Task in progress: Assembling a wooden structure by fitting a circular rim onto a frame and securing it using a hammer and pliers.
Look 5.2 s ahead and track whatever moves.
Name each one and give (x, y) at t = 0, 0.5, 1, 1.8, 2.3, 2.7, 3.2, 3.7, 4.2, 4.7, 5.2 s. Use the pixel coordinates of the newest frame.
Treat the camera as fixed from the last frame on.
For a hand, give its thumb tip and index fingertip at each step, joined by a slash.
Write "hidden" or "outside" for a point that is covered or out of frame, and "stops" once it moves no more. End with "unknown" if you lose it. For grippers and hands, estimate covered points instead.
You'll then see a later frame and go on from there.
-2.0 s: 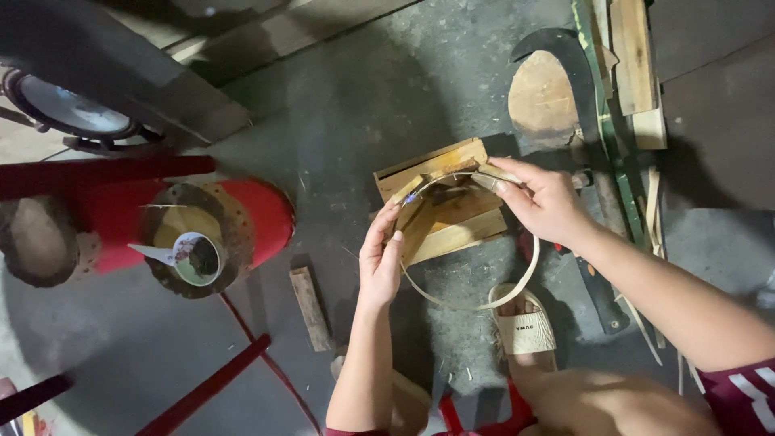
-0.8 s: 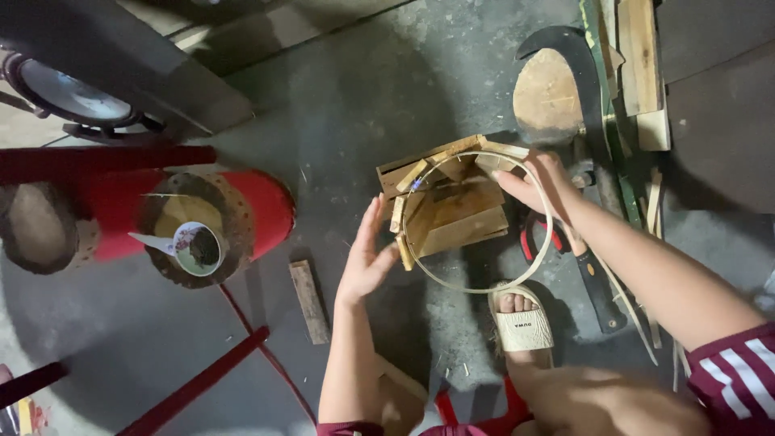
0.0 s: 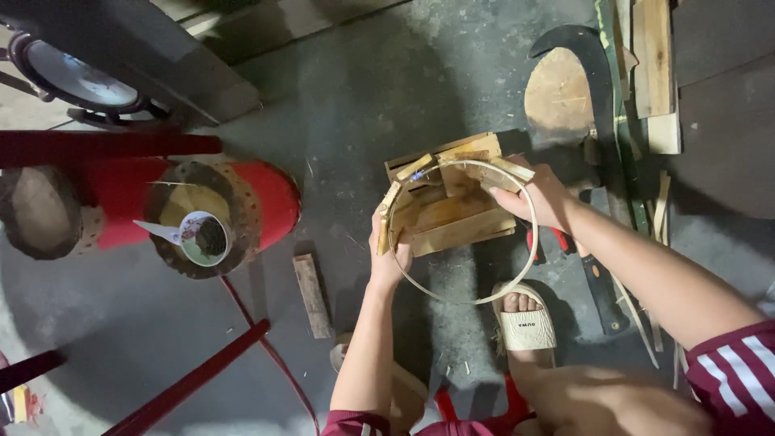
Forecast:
bamboo hoop with attached wooden slats: (455, 212) (459, 214) (460, 216) (467, 214) stops
left hand: (406, 230)/(391, 197) (407, 229)/(396, 197) (412, 229)/(399, 201) (397, 227)/(402, 202) (416, 242)/(400, 212) (421, 219)/(401, 225) (408, 229)/(396, 229) (420, 228)/(408, 220) stops
right hand: (491, 190)/(496, 168) (500, 190)/(501, 164) (497, 188)/(498, 174) (499, 183)/(497, 162) (500, 183)/(499, 163) (501, 184)/(501, 166) (501, 185)/(501, 166) (499, 184)/(500, 173) (498, 191)/(503, 171) (496, 192)/(504, 174) (535, 185)/(525, 158)

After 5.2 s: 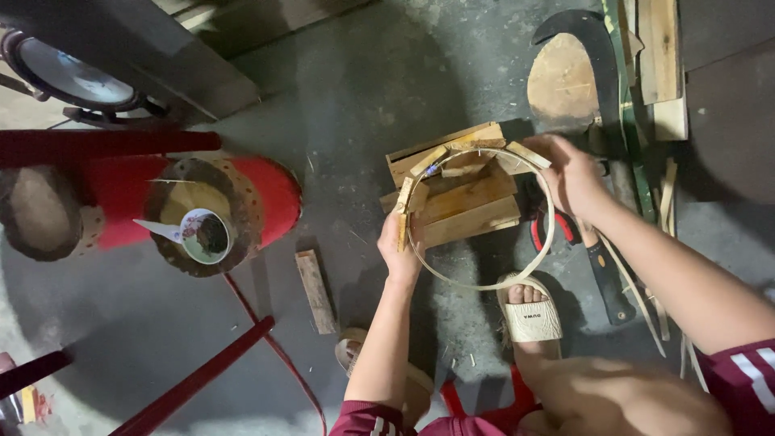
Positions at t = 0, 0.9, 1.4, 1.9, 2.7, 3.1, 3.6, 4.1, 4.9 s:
bamboo hoop with attached wooden slats: (471, 201) (473, 199) (481, 195) (484, 189) (481, 191) (480, 191) (482, 191) (483, 188) (471, 193)
left hand: (417, 214)/(409, 204) (420, 216)/(405, 202) (420, 229)/(394, 200) (423, 244)/(392, 205) (421, 251)/(387, 204) (426, 249)/(389, 204) (424, 248)/(389, 204) (437, 227)/(404, 199) (423, 209)/(410, 193)
right hand: (537, 172)/(527, 144) (555, 149)/(543, 141) (562, 145)/(550, 138) (564, 142)/(554, 137) (562, 138)/(552, 134) (562, 139)/(551, 136) (556, 145)/(549, 136) (539, 168)/(542, 137) (534, 168)/(532, 141)

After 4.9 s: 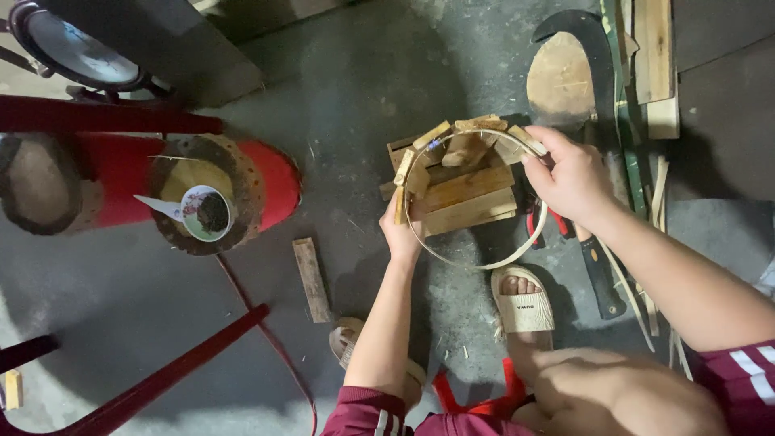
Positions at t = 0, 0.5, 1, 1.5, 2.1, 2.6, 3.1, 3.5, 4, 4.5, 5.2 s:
bamboo hoop with attached wooden slats: (467, 184) (445, 191) (440, 181) (441, 175) (441, 168) (437, 168) (437, 171) (437, 164) (441, 164) (442, 162) (447, 161)
claw hammer with black grip: (585, 236) (585, 236) (585, 236) (585, 236) (585, 236) (585, 236) (585, 236) (585, 236) (578, 234) (609, 206) (556, 162)
left hand: (420, 200)/(408, 184) (392, 203)/(378, 184) (393, 199)/(392, 172) (408, 170)/(411, 151) (398, 175)/(405, 138) (453, 216)/(461, 193) (449, 207)/(456, 183) (451, 199)/(454, 182) (457, 199)/(458, 181) (462, 202)/(460, 178) (465, 203)/(464, 179)
right hand: (530, 160)/(528, 133) (497, 177)/(496, 154) (483, 177)/(477, 165) (492, 182)/(492, 177) (476, 187)/(478, 182) (462, 180)/(477, 181) (468, 183)/(479, 184) (517, 153)/(518, 149) (558, 227)/(574, 216) (599, 197)/(596, 193) (541, 171)/(547, 173)

